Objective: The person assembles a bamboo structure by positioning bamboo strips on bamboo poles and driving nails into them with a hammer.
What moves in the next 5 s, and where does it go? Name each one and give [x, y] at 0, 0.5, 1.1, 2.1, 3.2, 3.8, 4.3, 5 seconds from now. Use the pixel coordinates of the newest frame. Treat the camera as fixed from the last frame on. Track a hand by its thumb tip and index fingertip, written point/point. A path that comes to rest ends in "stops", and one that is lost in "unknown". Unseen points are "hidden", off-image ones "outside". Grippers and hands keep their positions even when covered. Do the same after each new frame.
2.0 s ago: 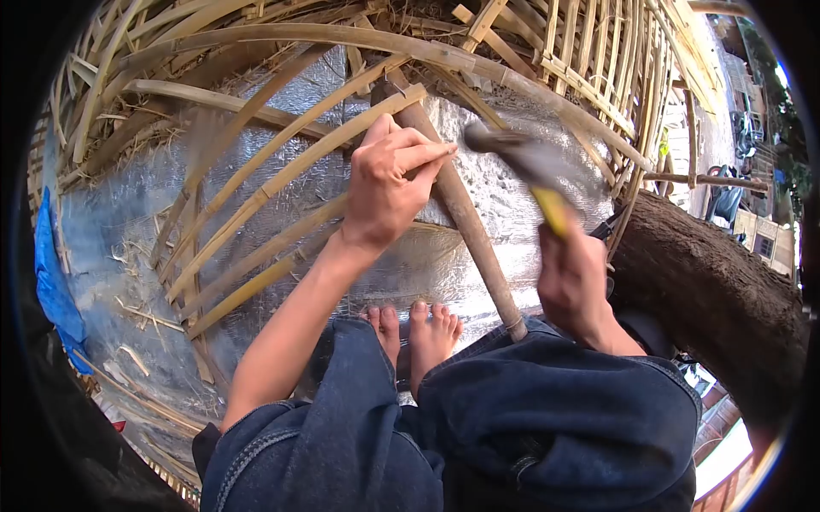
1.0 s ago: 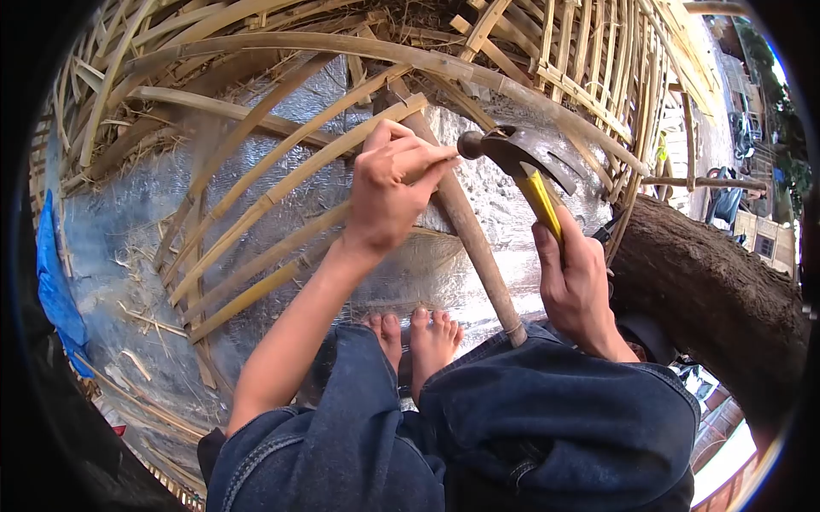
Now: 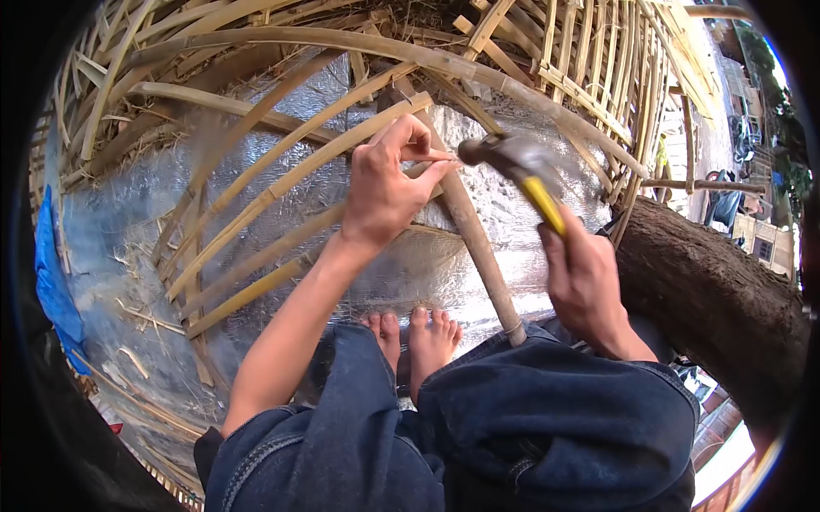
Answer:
claw hammer with yellow handle: [548, 211] [537, 213] [530, 216] [526, 223] [531, 216] [558, 228] [567, 221] [520, 216]
narrow bamboo slat: [301, 233] [302, 238] [312, 244] [311, 241] [316, 247] [449, 215] [473, 224] [500, 235]
left hand: [449, 161]/[424, 149] [445, 160]/[419, 155] [446, 159]/[420, 152] [448, 164]/[451, 159] [449, 166]/[455, 153] [453, 172]/[456, 157] [435, 166]/[442, 141] [441, 169]/[453, 159]
right hand: [541, 232]/[550, 229] [538, 231]/[546, 226] [529, 232]/[539, 231] [529, 238]/[532, 229] [540, 228]/[542, 219] [558, 247]/[563, 235] [569, 256]/[573, 245] [520, 249]/[539, 244]

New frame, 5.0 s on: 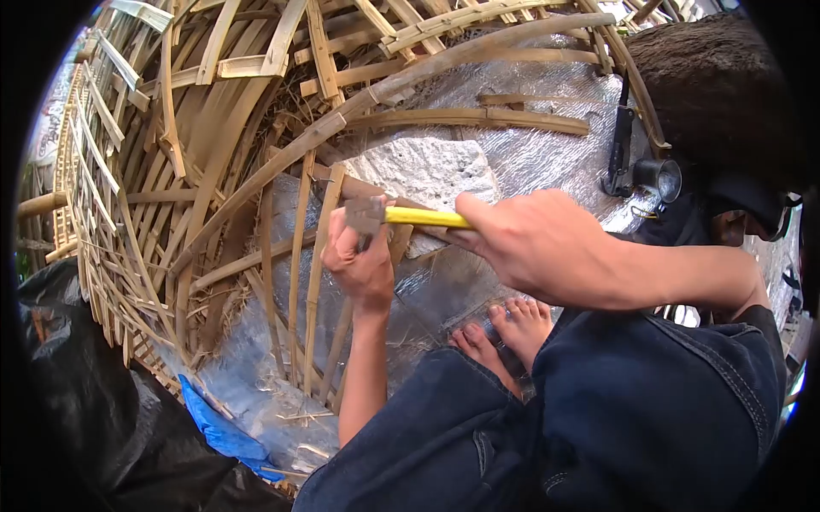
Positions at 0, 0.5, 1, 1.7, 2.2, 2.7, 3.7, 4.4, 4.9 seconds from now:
claw hammer with yellow handle: [446, 220] [448, 224] [463, 167] [444, 230] [423, 232] [527, 150] [425, 187] [417, 197] [389, 201]
narrow bamboo slat: [346, 314] [358, 349] [353, 342] hidden hidden [350, 277] [339, 315] [344, 313] [348, 310]
left hand: [381, 217]/[381, 202] [386, 211]/[384, 198] [386, 215]/[372, 201] [383, 217]/[381, 201] [384, 218]/[381, 203] [371, 253]/[359, 253] [360, 244]/[353, 283] stops
right hand: [470, 249]/[487, 228] [467, 244]/[472, 223] [487, 210]/[508, 190] [489, 249]/[490, 231] [482, 250]/[486, 231] [523, 187]/[532, 186] [419, 227]/[436, 214] [406, 249]/[429, 233] [400, 210]/[440, 206]

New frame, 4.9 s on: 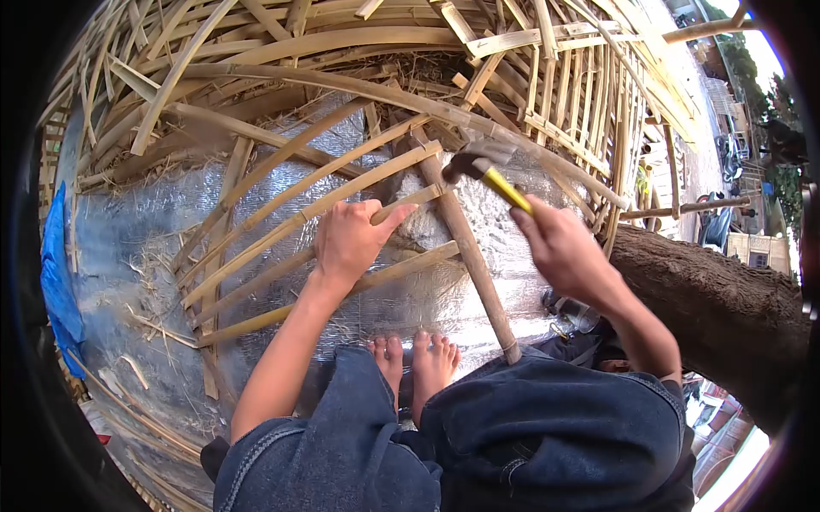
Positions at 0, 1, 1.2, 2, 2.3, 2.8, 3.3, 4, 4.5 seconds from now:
claw hammer with yellow handle: [516, 200] [524, 185] [523, 211] [548, 255] [554, 281] [524, 303] stops
narrow bamboo slat: [314, 253] [328, 247] [327, 246] [314, 246] [314, 246] [314, 246] [314, 246] [294, 254] [305, 249]
left hand: [409, 208]/[362, 232] [452, 188]/[453, 179] [447, 191]/[449, 183] [441, 166]/[440, 164] [366, 202]/[367, 197] [306, 302]/[302, 294] [224, 365]/[235, 359] [206, 365]/[213, 381] [193, 379]/[206, 398]
right hand: [521, 210]/[531, 226] [526, 198]/[537, 210] [523, 222]/[532, 229] [550, 258]/[548, 270] [551, 284]/[554, 291] [527, 308]/[535, 302] [461, 263]/[464, 255] [363, 240]/[367, 227] [366, 232]/[370, 219]

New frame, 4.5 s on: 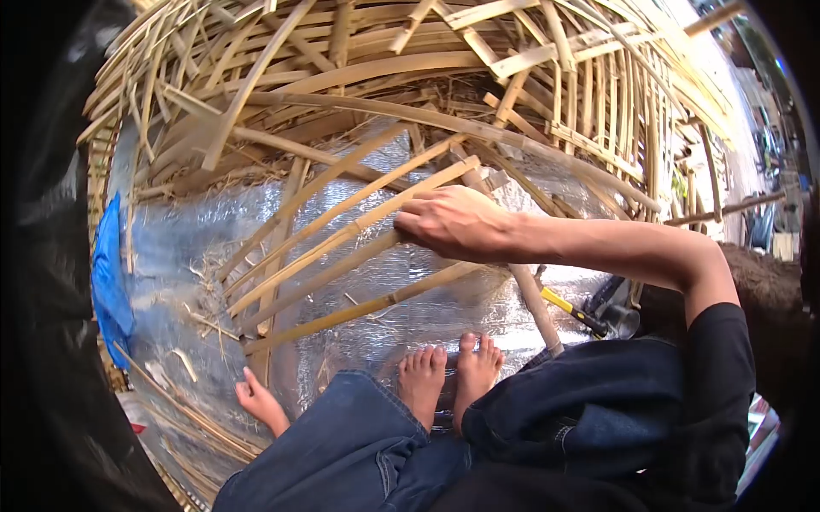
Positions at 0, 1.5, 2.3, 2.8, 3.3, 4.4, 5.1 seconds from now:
narrow bamboo slat: [359, 256] hidden [423, 259] stops
small metal nail: hidden hidden [485, 299] [432, 277] [418, 265] [407, 258] [417, 267]
left hand: [245, 371]/[255, 389] [477, 290]/[478, 280] [472, 303]/[475, 295] [433, 282]/[436, 279] [415, 265]/[417, 264] [404, 255]/[406, 257] [415, 268]/[416, 267]
right hand: [412, 237]/[415, 226] [505, 310]/[512, 297] [509, 310]/[508, 301] [586, 266]/[588, 263] [580, 264]/[588, 257] [569, 208]/[572, 202] [594, 230]/[594, 222]

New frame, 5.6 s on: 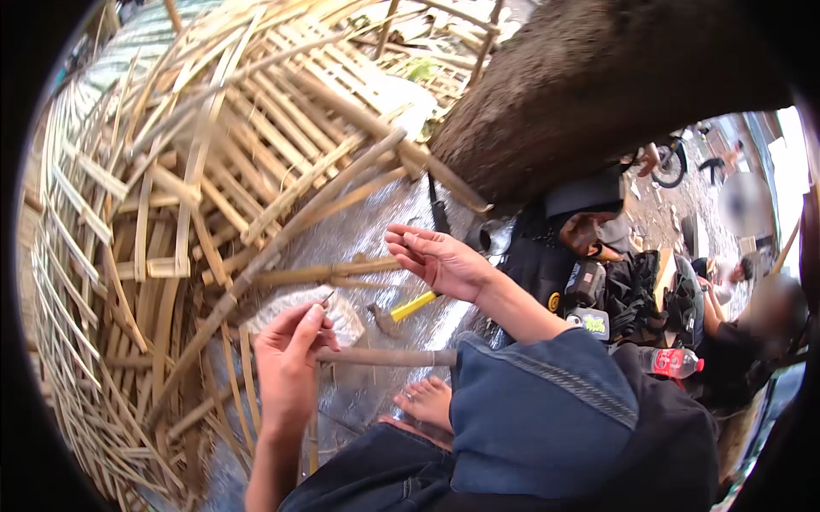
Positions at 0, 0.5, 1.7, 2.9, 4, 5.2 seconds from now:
small metal nail: [328, 297] [345, 341] [562, 154] [255, 435] [253, 431] hidden
left hand: [311, 314]/[321, 306] [336, 349]/[344, 344] [537, 208]/[541, 184] [255, 438]/[259, 433] [253, 433]/[255, 427] outside/[305, 502]
right hand: [411, 233]/[389, 227] [604, 169]/[564, 136] [515, 200]/[460, 207] [377, 242]/[376, 232] [369, 369]/[361, 344] [322, 506]/[311, 485]

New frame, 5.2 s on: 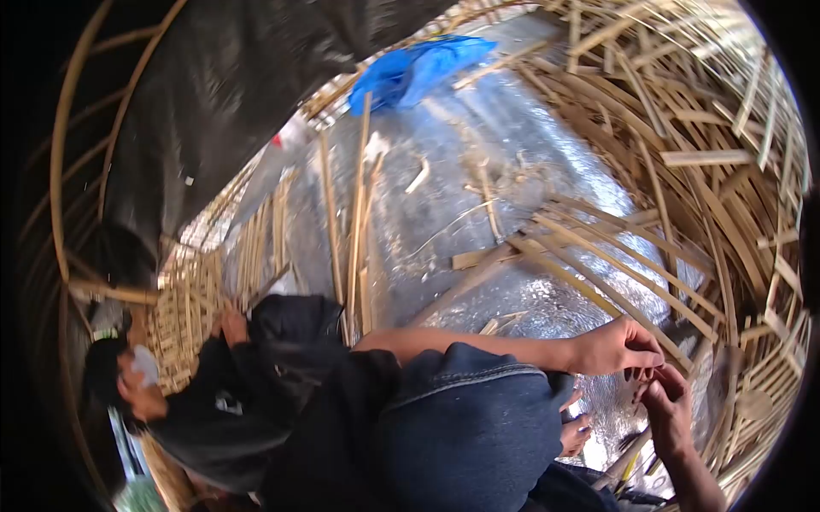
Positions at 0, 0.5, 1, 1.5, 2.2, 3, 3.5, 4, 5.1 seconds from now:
wide bamboo strip: [551, 250] [551, 250] [551, 250] [551, 250] [551, 250] [556, 256] [517, 294] [531, 358] [602, 319]
round brown bamboo pole: [474, 279] [474, 279] [474, 279] [480, 270] [492, 265] [515, 255] [515, 255] [515, 255] hidden
left hand: [656, 361]/[656, 368] [615, 361]/[621, 355] [490, 389]/[493, 387] [437, 305]/[430, 293] [462, 243]/[452, 225] [483, 296]/[476, 291] [423, 327]/[426, 334] [495, 358]/[513, 349] [528, 253]/[544, 229]
right hand: [649, 387]/[644, 364] [665, 358]/[657, 345] [581, 403]/[581, 394] [576, 405]/[576, 395] [622, 381]/[622, 375] [601, 401]/[604, 401] [606, 418]/[608, 407] [636, 414]/[637, 409] [625, 364]/[640, 345]

